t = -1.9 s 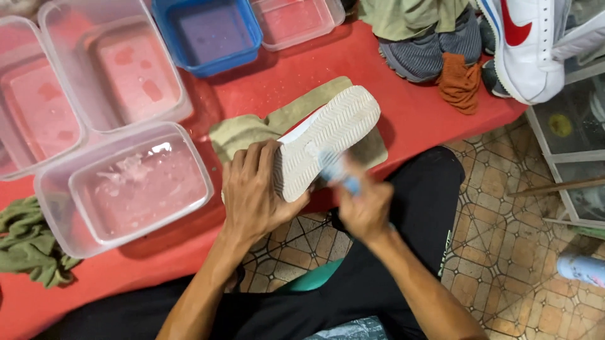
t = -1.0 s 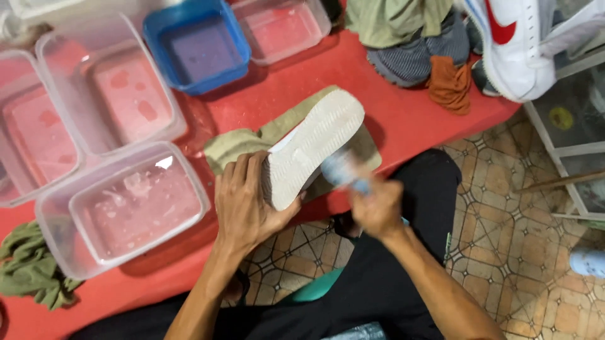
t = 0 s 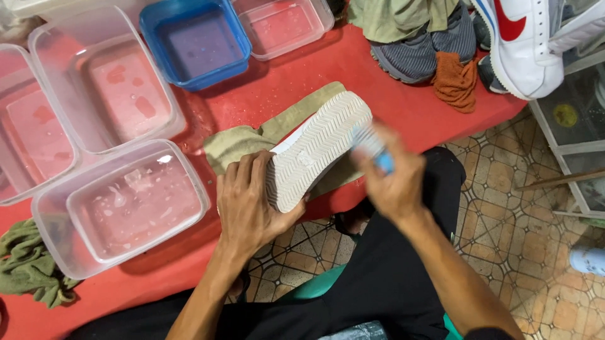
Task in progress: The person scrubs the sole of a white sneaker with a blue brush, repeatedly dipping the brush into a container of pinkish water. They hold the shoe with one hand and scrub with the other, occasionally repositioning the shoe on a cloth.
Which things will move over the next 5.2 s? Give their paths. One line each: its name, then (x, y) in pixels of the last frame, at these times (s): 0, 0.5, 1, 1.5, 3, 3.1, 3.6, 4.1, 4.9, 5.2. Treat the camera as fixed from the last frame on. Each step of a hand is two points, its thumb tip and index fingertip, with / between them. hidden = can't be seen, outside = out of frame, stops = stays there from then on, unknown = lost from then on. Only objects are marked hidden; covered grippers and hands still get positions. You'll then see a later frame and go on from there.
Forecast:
white sneaker with red swoosh: (304, 155) (305, 159) (299, 157) (300, 154) (306, 156) (306, 157) (301, 158) (304, 158) (297, 157) (297, 165)
blue scrub brush: (387, 165) (372, 182) (390, 155) (380, 171) (366, 185) (370, 184) (387, 159) (368, 184) (294, 181) (209, 173)
left hand: (303, 202)/(272, 156) (303, 202)/(272, 157) (302, 203)/(271, 157) (301, 201)/(269, 156) (305, 204)/(274, 159) (305, 204)/(273, 159) (303, 205)/(272, 160) (303, 205)/(271, 162) (299, 201)/(263, 170) (293, 202)/(258, 180)
right hand: (346, 160)/(355, 140) (346, 159)/(357, 142) (349, 151)/(358, 133) (347, 160)/(356, 140) (323, 173)/(328, 147) (330, 160)/(337, 137) (335, 160)/(350, 141) (339, 169)/(349, 146) (247, 181)/(254, 142) (166, 204)/(160, 196)

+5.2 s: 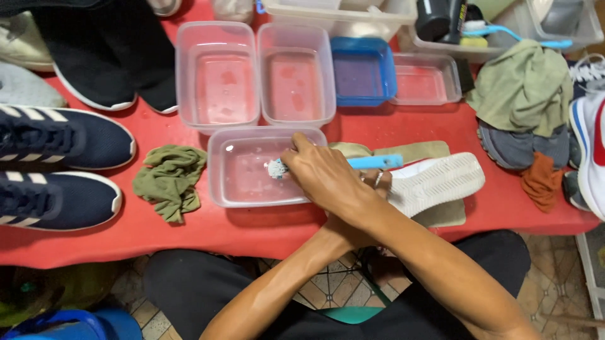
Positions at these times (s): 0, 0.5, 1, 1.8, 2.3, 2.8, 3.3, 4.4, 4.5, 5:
blue scrub brush: (340, 164) (354, 141) (364, 143) (471, 86) (456, 108) (507, 148) (514, 212) (491, 221) (507, 214) (494, 216)
left hand: (389, 217)/(366, 188) (405, 223)/(382, 190) (405, 221)/(378, 190) (409, 220)/(386, 177) (409, 220)/(386, 176) (414, 223)/(386, 178) (402, 224)/(391, 177) stops
right hand: (295, 174)/(293, 166) (310, 150)/(311, 137) (326, 155)/(327, 146) (456, 80)/(467, 75) (441, 79)/(451, 82) (497, 127)/(502, 113) (474, 196)/(487, 173) (453, 190)/(467, 173) (463, 184)/(478, 167) (444, 187)/(456, 169)

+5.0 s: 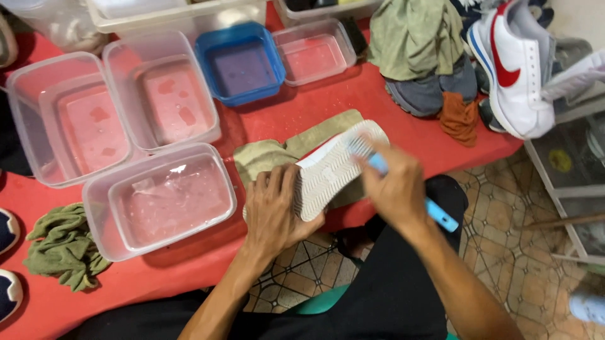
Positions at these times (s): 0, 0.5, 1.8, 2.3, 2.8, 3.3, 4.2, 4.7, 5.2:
blue scrub brush: (397, 179) (381, 196) (375, 211) (391, 179) (379, 140) (365, 154) (375, 171) (371, 214) (359, 221)
right hand: (345, 164)/(351, 143) (335, 164)/(349, 148) (328, 191)/(331, 170) (338, 188)/(334, 168) (345, 169)/(320, 168) (328, 190)/(318, 170) (322, 176)/(329, 156) (324, 186)/(339, 171) (320, 198)/(331, 180)

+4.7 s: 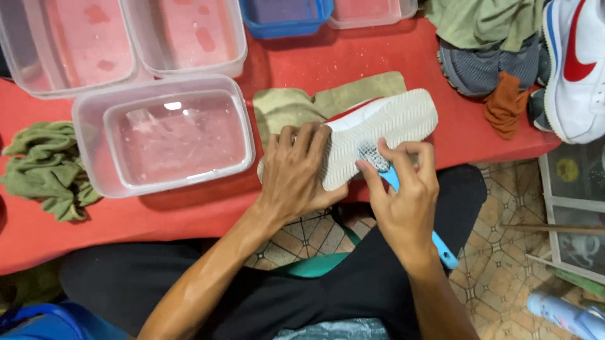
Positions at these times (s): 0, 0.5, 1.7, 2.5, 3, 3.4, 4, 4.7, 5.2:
blue scrub brush: (404, 198) (389, 203) (388, 205) (394, 174) (406, 189) (396, 177) (397, 176) (403, 168) (411, 180)
right hand: (357, 158)/(376, 144) (348, 171)/(366, 152) (363, 178)/(378, 159) (363, 159)/(380, 147) (369, 164)/(387, 146) (372, 159)/(385, 140) (362, 151)/(378, 129) (364, 148)/(377, 121) (366, 156)/(376, 129)

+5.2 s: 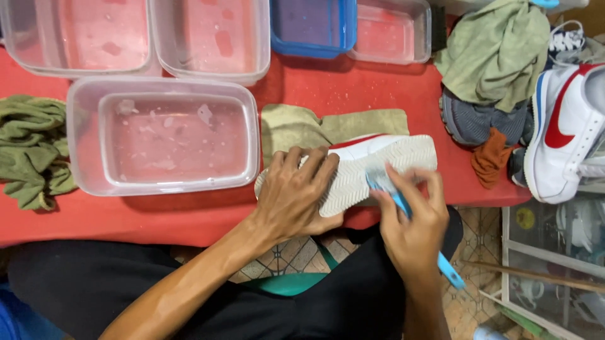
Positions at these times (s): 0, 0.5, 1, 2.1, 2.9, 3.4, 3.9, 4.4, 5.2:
blue scrub brush: (412, 219) (409, 225) (395, 197) (407, 234) (422, 206) (410, 196) (401, 200) (404, 231) (398, 234)
right hand: (371, 186)/(386, 162) (372, 192)/(388, 169) (363, 174)/(381, 152) (378, 198)/(395, 177) (379, 187)/(388, 162) (378, 181)/(386, 157) (372, 179)/(378, 158) (368, 188)/(385, 169) (371, 203)/(391, 191)

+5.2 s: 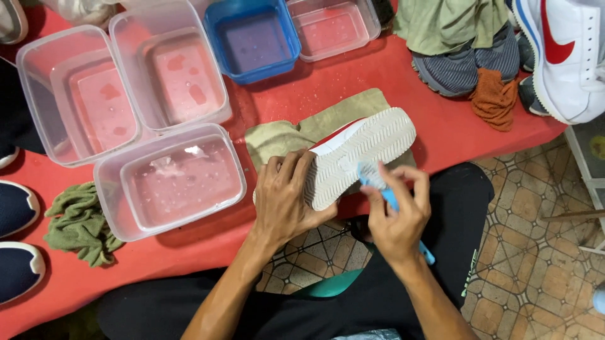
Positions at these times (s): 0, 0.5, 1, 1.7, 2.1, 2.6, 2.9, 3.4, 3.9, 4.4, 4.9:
blue scrub brush: (395, 206) (394, 209) (394, 201) (396, 191) (390, 187) (413, 187) (413, 179) (393, 198) (390, 216) (380, 224) (405, 198)
right hand: (361, 184)/(376, 167) (360, 184)/(374, 165) (352, 171)/(365, 149) (345, 166)/(353, 141) (347, 165)/(354, 141) (361, 170)/(359, 145) (359, 168)/(355, 144) (349, 180)/(354, 155) (349, 186)/(360, 165) (343, 195)/(353, 172) (372, 172)/(386, 153)

